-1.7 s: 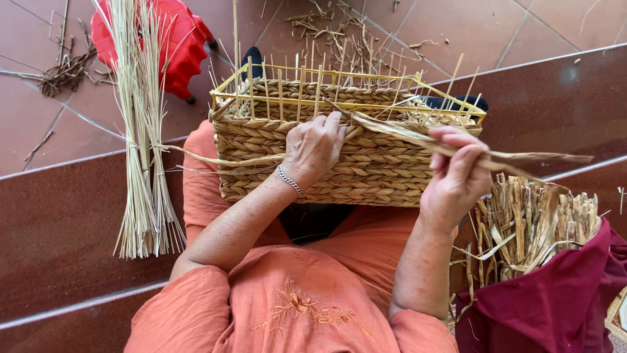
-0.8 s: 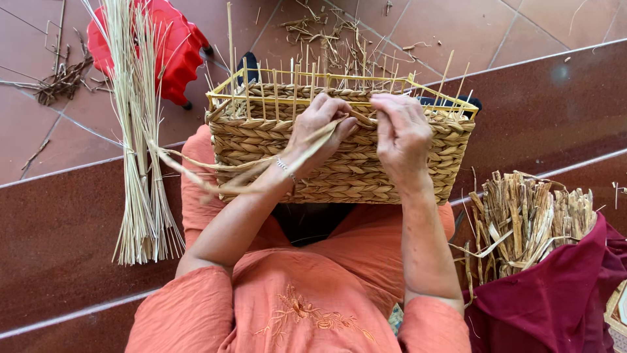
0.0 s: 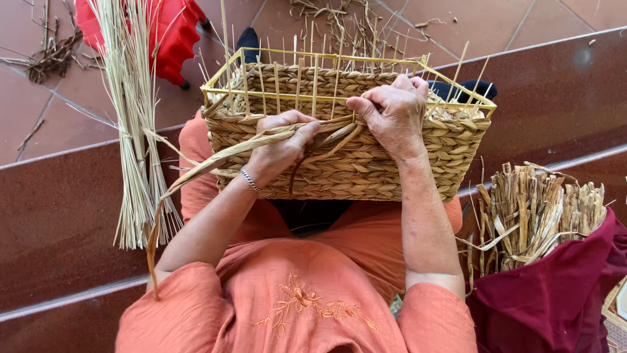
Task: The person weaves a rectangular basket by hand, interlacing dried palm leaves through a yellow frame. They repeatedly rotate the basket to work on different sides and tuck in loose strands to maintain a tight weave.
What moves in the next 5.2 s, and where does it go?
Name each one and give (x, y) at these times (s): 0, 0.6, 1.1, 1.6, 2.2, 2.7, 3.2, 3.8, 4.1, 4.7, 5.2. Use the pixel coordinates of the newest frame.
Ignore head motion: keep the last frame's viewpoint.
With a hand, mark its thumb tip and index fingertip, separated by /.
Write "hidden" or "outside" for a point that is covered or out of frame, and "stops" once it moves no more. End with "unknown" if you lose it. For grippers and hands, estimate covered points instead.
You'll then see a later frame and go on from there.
bunch of dried palm leaf strands: (257, 143) (302, 146) (281, 86) (280, 91) (298, 126) (277, 114) (265, 89) (261, 103) (272, 104) (278, 106) (283, 132)
left hand: (316, 125)/(317, 125) (301, 172)/(297, 161) (322, 133)/(334, 109) (307, 96)/(320, 103) (289, 114)/(285, 111) (282, 143)/(284, 132) (307, 127)/(314, 99) (310, 149)/(309, 129) (287, 140)/(280, 131) (286, 132)/(275, 105) (262, 127)/(264, 125)
right hand: (345, 102)/(363, 103) (362, 133)/(351, 110) (353, 112)/(352, 103) (349, 111)/(348, 101) (337, 106)/(341, 106) (334, 104)/(326, 97) (335, 110)/(332, 101) (322, 107)/(319, 102) (318, 107)/(322, 106) (318, 99)/(330, 102) (321, 100)/(330, 102)

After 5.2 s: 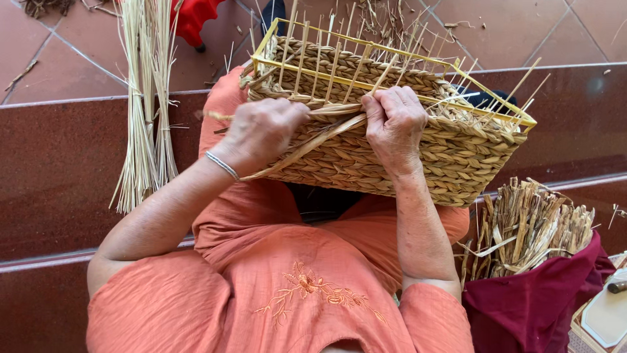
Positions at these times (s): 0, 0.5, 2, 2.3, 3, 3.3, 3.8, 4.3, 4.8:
woven basket with yellow frame: (386, 123) (357, 148) (384, 123) (381, 121) (385, 122) (381, 119) stops
bunch of dried palm leaf strands: (318, 123) (288, 130) (313, 122) (317, 116) (325, 110) (305, 108) (294, 100) (306, 110) (305, 115)
single long dried palm leaf: hidden hidden (168, 110) (184, 74) (230, 92) (224, 94) (226, 98) (230, 117) hidden
left hand: (297, 113)/(299, 111) (232, 113)/(217, 117) (38, 55)/(77, 62) (262, 91)/(264, 91) (335, 132)/(334, 112) (292, 134)/(299, 122) (324, 139)/(334, 125) (341, 78)/(340, 73) (320, 112)/(325, 82)
right hand: (363, 96)/(373, 99) (488, 185)/(489, 183) (378, 111)/(384, 97) (366, 104)/(370, 101) (368, 96)/(381, 85) (362, 99)/(351, 90) (353, 98)/(359, 94) (356, 99)/(358, 88) (345, 104)/(343, 97)

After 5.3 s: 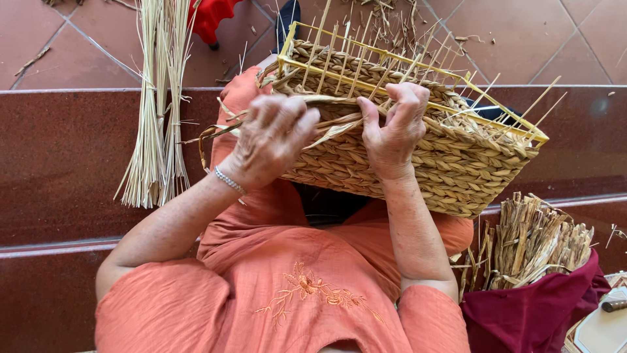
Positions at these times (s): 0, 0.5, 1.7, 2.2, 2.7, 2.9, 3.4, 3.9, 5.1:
woven basket with yellow frame: (404, 127) (399, 126) (401, 121) (397, 120) (399, 121) (396, 119) (398, 118) (397, 118) (393, 118)
bunch of dried palm leaf strands: (323, 116) (296, 109) (298, 88) (307, 114) (304, 99) (299, 99) (318, 54) (293, 77) (298, 105)
left hand: (314, 135)/(316, 110) (296, 108)/(280, 93) (339, 140)/(343, 119) (289, 109)/(292, 99) (309, 139)/(310, 126) (294, 108)/(299, 102) (337, 80)/(330, 74) (328, 135)/(330, 120) (299, 131)/(299, 117)
right hand: (363, 99)/(382, 94) (346, 119)/(346, 101) (349, 100)/(349, 92) (351, 90)/(356, 94) (346, 91)/(343, 81) (344, 112)/(339, 90) (349, 97)/(348, 87) (337, 91)/(335, 85) (332, 80)/(325, 79)

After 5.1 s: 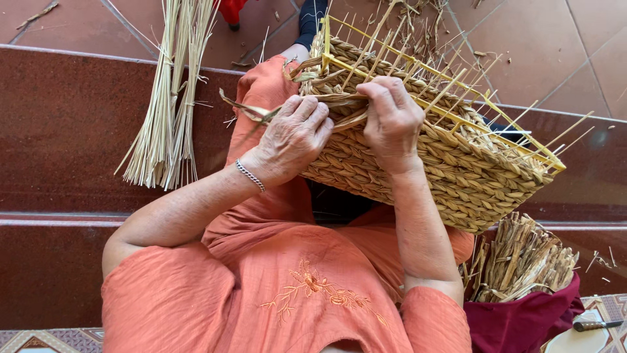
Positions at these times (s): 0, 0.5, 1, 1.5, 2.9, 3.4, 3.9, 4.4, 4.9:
woven basket with yellow frame: (423, 132) (420, 132) (420, 131) (421, 131) (412, 130) (414, 130) (413, 124) (409, 125) (405, 122)
bunch of dried palm leaf strands: (328, 106) (322, 90) (332, 50) (329, 76) (315, 89) (298, 59) (308, 82) (315, 95) (308, 94)
left hand: (325, 132)/(328, 118) (340, 75)/(350, 63) (366, 66)/(365, 54) (346, 123)/(353, 98) (307, 87)/(310, 73) (360, 59)/(361, 48) (328, 121)/(339, 102) (313, 86)/(304, 81) (312, 128)/(304, 112)
right hand: (367, 86)/(361, 85) (358, 97)/(361, 88) (372, 95)/(371, 87) (359, 95)/(358, 90) (341, 93)/(341, 82) (360, 88)/(358, 76) (345, 86)/(344, 78) (349, 78)/(367, 70) (345, 89)/(336, 74)

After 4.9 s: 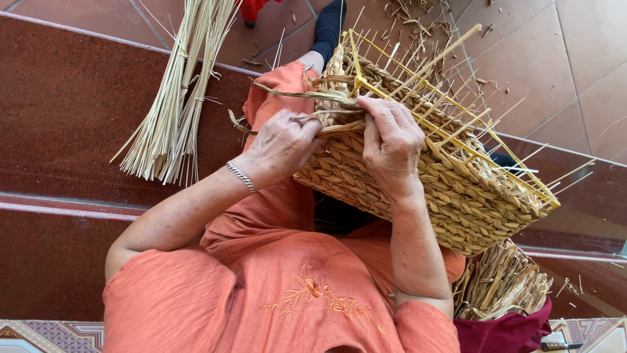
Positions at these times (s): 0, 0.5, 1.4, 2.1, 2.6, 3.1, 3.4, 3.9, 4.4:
bunch of dried palm leaf strands: (328, 110) (323, 96) (347, 117) (355, 107) (336, 89) (322, 88) (331, 82) (336, 92) (324, 93)
left hand: (325, 143)/(319, 126) (284, 64)/(279, 57) (339, 120)/(357, 107) (357, 91)/(364, 89) (287, 39)/(289, 41) (262, 56)/(278, 74) (333, 86)/(331, 88) (343, 113)/(338, 100) (332, 117)/(326, 106)
right hand: (367, 112)/(362, 96) (346, 124)/(355, 112) (357, 131)/(361, 124) (343, 133)/(357, 113) (370, 113)/(384, 97) (365, 100)/(363, 94) (365, 102)/(364, 100) (364, 102)/(372, 94) (365, 99)/(372, 95)

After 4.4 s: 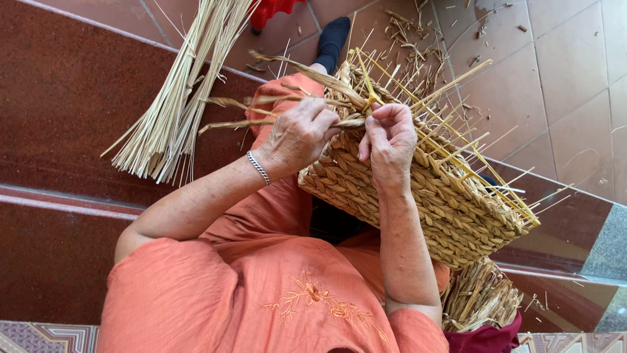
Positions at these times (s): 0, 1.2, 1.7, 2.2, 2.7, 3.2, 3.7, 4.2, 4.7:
woven basket with yellow frame: (415, 167) (416, 166) (451, 165) (496, 216) (434, 231) (436, 246) (440, 243) (434, 239) (440, 244)
bunch of dried palm leaf strands: (333, 108) (339, 103) (432, 84) (546, 240) (462, 262) (457, 286) (476, 287) (471, 264) (481, 272)
left hand: (339, 131)/(334, 120) (353, 102)/(356, 102) (333, 141)/(335, 133) (395, 169)/(400, 135) (368, 197)/(372, 150) (367, 212)/(378, 159) (361, 204)/(371, 150) (429, 295)/(447, 300) (515, 289)/(522, 281)
right hand: (370, 117)/(378, 114) (361, 106)/(372, 108) (519, 117)/(544, 127) outside (513, 294)/(524, 286) (495, 301)/(522, 301) (517, 298)/(539, 297) (520, 287)/(519, 281) (520, 284)/(522, 279)

